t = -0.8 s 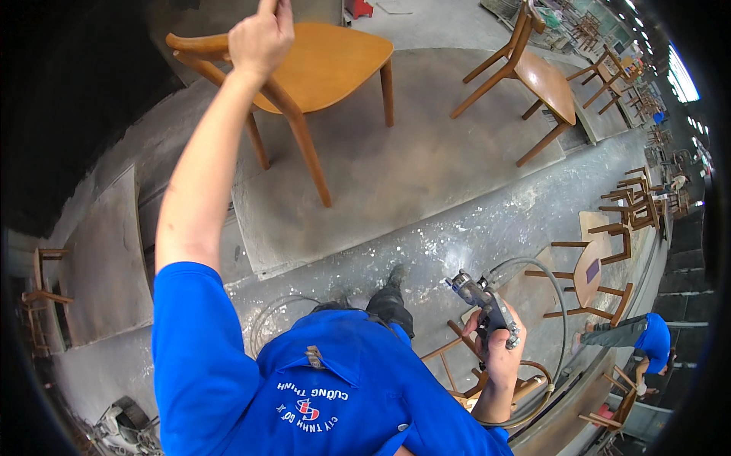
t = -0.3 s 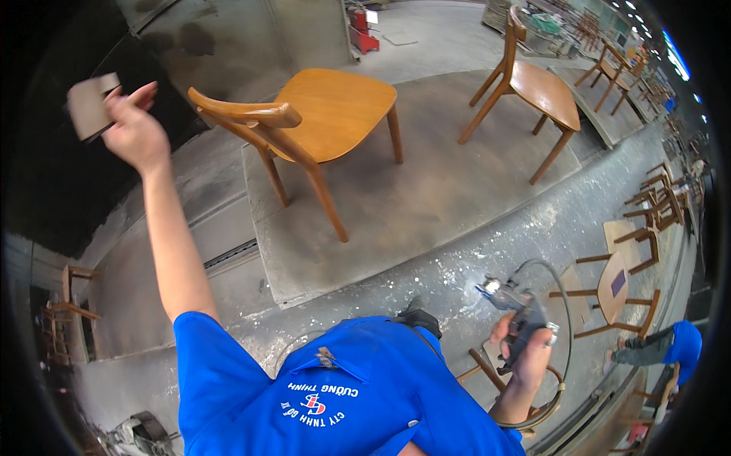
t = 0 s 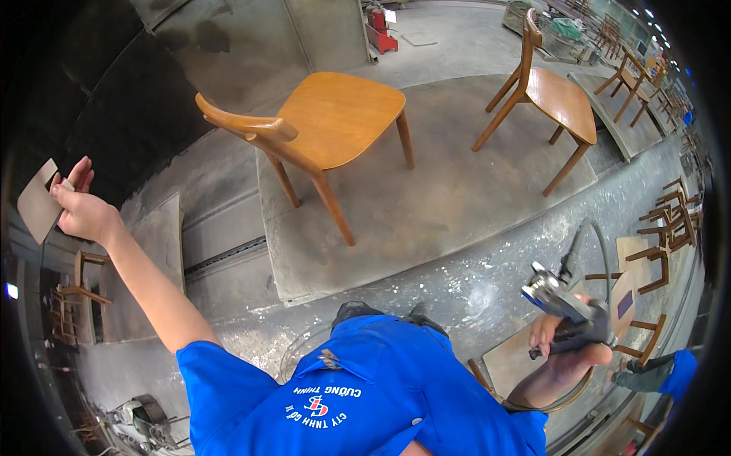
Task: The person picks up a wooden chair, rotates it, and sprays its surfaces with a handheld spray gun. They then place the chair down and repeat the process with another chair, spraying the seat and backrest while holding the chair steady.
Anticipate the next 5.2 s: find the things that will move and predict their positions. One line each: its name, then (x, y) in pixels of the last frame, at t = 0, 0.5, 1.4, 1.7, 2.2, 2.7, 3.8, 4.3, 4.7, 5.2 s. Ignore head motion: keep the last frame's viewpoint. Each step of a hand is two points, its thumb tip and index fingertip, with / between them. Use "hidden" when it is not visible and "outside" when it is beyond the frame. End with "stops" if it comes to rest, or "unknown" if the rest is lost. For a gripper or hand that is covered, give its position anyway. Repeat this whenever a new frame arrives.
honey-colored wooden chair: (331, 123) (338, 116) (318, 120) (318, 120) (318, 120) (318, 120) (328, 116) (306, 132) (310, 152) (348, 193)
metal spray gun with hose: (569, 312) (524, 278) (603, 249) (583, 285) (518, 222) (500, 245) (440, 306) (448, 274) (489, 345) (488, 435)
brown sanding pad: (40, 201) (199, 84) (415, 142) (360, 216) (316, 278) (302, 298) (253, 144) (264, 189) (276, 229) (278, 272)
left hand: (59, 186)/(66, 165) (201, 94)/(213, 91) (387, 163)/(394, 144) (313, 313)/(312, 304) (318, 281)/(320, 289) (306, 305)/(310, 307) (261, 146)/(267, 148) (279, 212)/(286, 208) (290, 230)/(294, 227) (288, 273)/(291, 280)
right hand: (608, 366)/(566, 288) (535, 305)/(524, 267) (626, 297)/(592, 249) (635, 398)/(595, 250) (524, 255)/(528, 214) (500, 259)/(497, 241) (436, 306)/(439, 314) (446, 274)/(450, 283) (466, 379)/(501, 336) outside/(502, 419)

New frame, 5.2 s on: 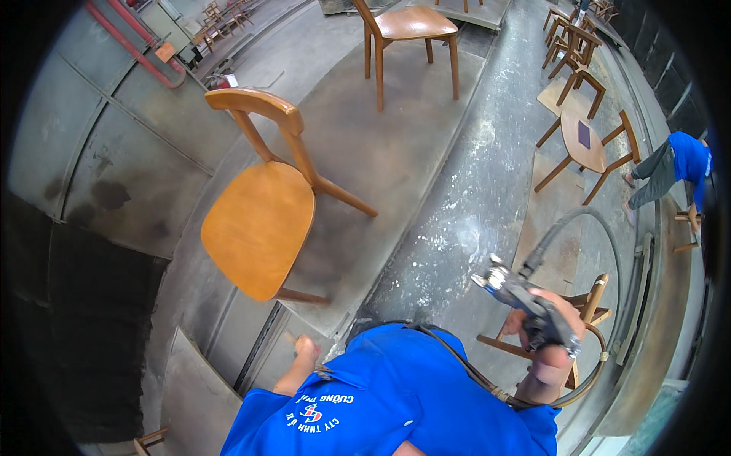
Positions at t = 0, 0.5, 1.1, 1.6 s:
honey-colored wooden chair: (260, 222) (260, 222) (273, 207) (229, 172)
metal spray gun with hose: (528, 306) (500, 280) (485, 270) (427, 228)
brown sanding pad: (292, 339) (286, 318) (285, 251) (216, 201)
left hand: (301, 333)/(308, 337) (295, 320)/(300, 322) (292, 268)/(278, 259) (239, 209)/(215, 210)
right hand: (558, 366)/(530, 284) (518, 321)/(497, 270) (485, 288)/(483, 264) (429, 242)/(433, 223)

